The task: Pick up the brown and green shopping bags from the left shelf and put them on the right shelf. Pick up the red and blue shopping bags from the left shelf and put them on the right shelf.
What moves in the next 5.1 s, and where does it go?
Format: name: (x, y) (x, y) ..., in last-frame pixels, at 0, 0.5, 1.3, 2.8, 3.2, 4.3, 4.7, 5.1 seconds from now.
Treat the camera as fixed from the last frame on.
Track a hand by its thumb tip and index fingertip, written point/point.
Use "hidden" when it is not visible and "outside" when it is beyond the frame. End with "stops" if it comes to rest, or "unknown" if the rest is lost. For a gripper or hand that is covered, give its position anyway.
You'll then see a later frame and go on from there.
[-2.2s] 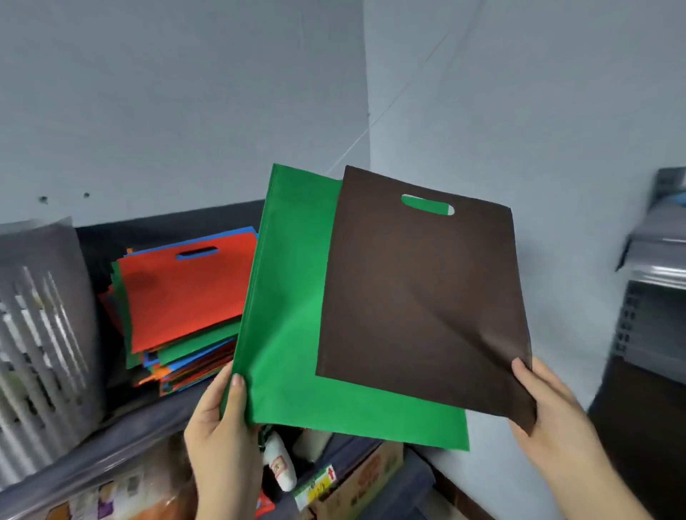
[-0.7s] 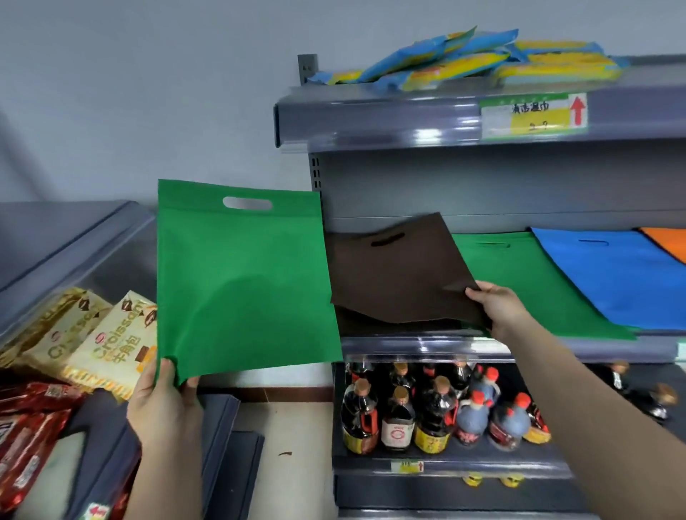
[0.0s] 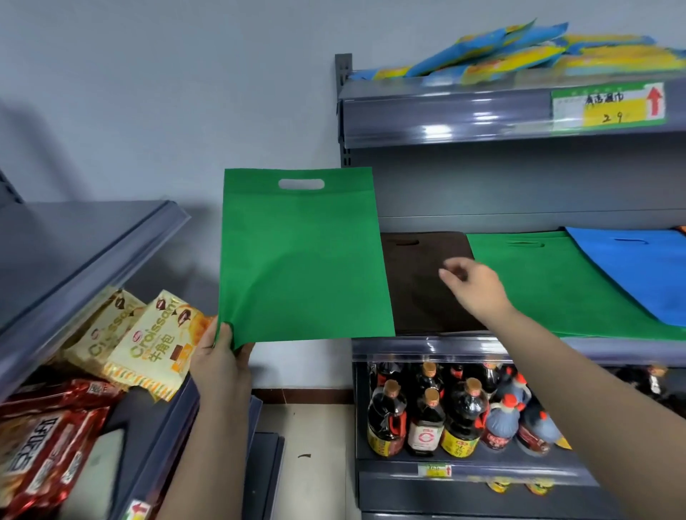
green shopping bag: (303, 257) (480, 242) (678, 261) hidden hidden hidden hidden hidden
left hand: (227, 326)/(225, 310) (351, 296)/(353, 281) (492, 306)/(495, 310) unknown
right hand: (442, 270)/(447, 264) (494, 285)/(503, 268) (618, 297)/(622, 281) outside outside outside outside outside

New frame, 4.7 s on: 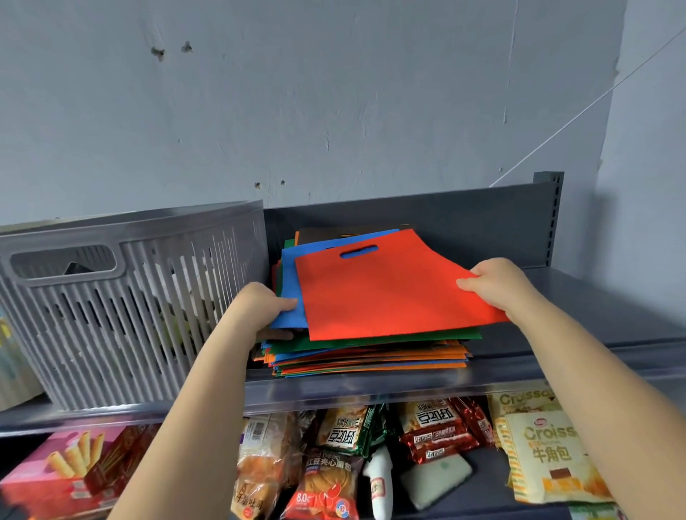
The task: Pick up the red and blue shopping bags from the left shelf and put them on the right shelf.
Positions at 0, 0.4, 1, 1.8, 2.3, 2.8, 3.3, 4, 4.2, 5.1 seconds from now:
red shopping bag: (386, 289) (408, 271) (460, 340) outside hidden hidden hidden hidden hidden hidden
blue shopping bag: (292, 289) (297, 269) (313, 285) (601, 516) outside hidden hidden hidden hidden hidden
left hand: (296, 298)/(283, 312) (266, 290)/(274, 265) (278, 343)/(276, 319) (472, 513)/(484, 492) outside unknown
right hand: (456, 282)/(466, 288) (494, 278)/(488, 262) (593, 407)/(574, 376) unknown

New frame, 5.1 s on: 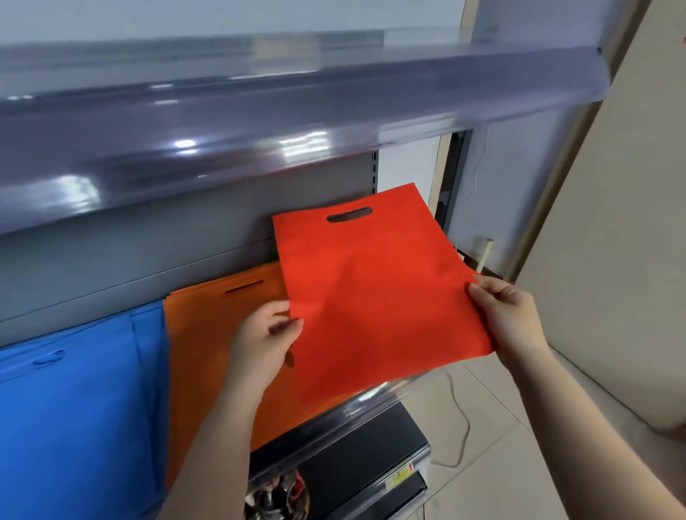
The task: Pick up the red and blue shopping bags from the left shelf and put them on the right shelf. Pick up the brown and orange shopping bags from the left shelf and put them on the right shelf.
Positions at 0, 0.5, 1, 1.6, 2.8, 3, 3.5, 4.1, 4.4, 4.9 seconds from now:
red shopping bag: (377, 292) (426, 283) (432, 285) hidden hidden hidden hidden hidden hidden hidden
left hand: (298, 317)/(298, 301) (365, 301)/(352, 291) (340, 323)/(308, 309) unknown
right hand: (468, 285)/(458, 283) (482, 265)/(476, 265) (413, 268)/(398, 256) outside unknown

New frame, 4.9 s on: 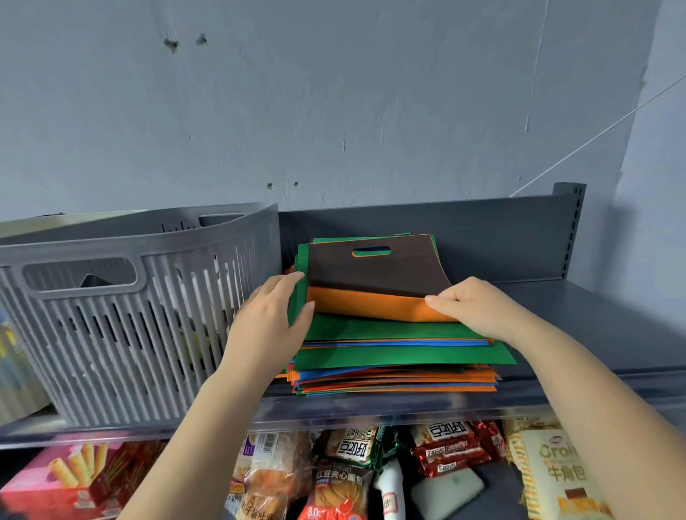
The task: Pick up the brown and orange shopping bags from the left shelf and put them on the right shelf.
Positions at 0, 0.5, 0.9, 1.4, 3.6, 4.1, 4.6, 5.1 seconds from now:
brown shopping bag: (375, 268) (388, 264) (393, 286) (409, 287) hidden hidden hidden hidden
orange shopping bag: (370, 306) (383, 318) (387, 322) (409, 332) outside outside outside outside
left hand: (310, 299)/(301, 268) (363, 342)/(354, 313) (331, 311)/(319, 313) (333, 280)/(333, 321) outside outside outside/(620, 494) outside/(667, 519)
right hand: (423, 298)/(458, 318) (460, 275)/(478, 306) (480, 292)/(473, 313) (492, 316)/(502, 321) unknown

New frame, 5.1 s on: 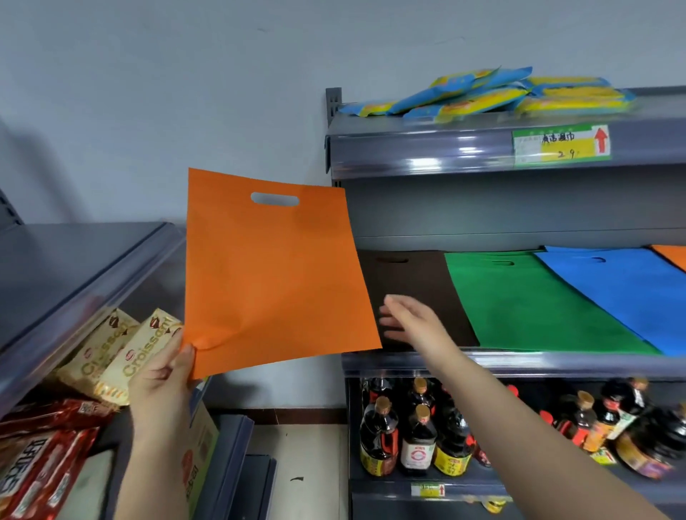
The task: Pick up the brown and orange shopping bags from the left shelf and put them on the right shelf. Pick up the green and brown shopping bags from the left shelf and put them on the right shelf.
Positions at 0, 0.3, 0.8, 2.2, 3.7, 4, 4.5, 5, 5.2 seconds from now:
orange shopping bag: (277, 273) (345, 281) (573, 318) outside hidden hidden hidden hidden hidden
left hand: (186, 346)/(183, 322) (255, 345)/(261, 324) (488, 370)/(498, 341) outside outside unknown
right hand: (383, 301)/(379, 299) (423, 343)/(416, 331) outside outside (681, 410)/(608, 372) (444, 497)/(348, 444) outside outside outside

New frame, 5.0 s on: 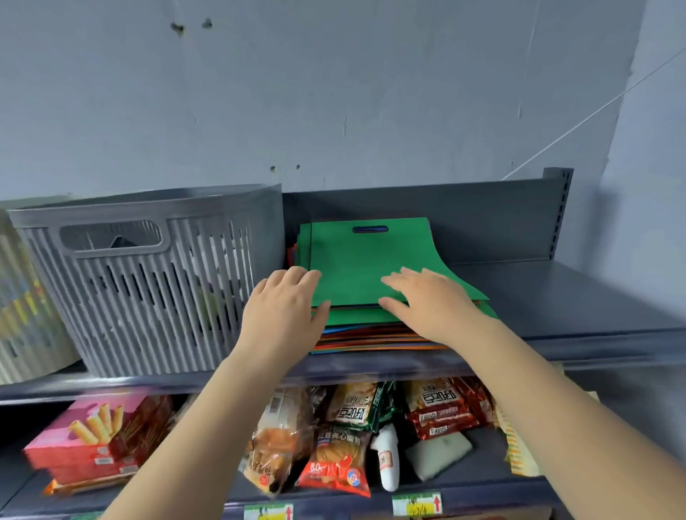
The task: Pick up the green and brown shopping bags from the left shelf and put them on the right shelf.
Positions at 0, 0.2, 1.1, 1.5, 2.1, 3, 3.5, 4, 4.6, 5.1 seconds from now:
green shopping bag: (373, 261) (371, 254) (388, 265) (394, 271) (407, 282) (519, 340) outside hidden hidden hidden
brown shopping bag: hidden hidden (373, 302) (315, 271) (317, 280) (337, 301) (403, 429) outside hidden hidden
left hand: (328, 298)/(316, 270) (329, 280)/(314, 252) (345, 311)/(354, 301) (327, 290)/(306, 291) (306, 303)/(304, 309) (268, 390)/(266, 359) (300, 467)/(321, 469) outside outside outside
right hand: (375, 296)/(377, 272) (379, 282)/(391, 293) (452, 269)/(442, 270) (463, 282)/(470, 283) (501, 290)/(500, 297) outside outside unknown

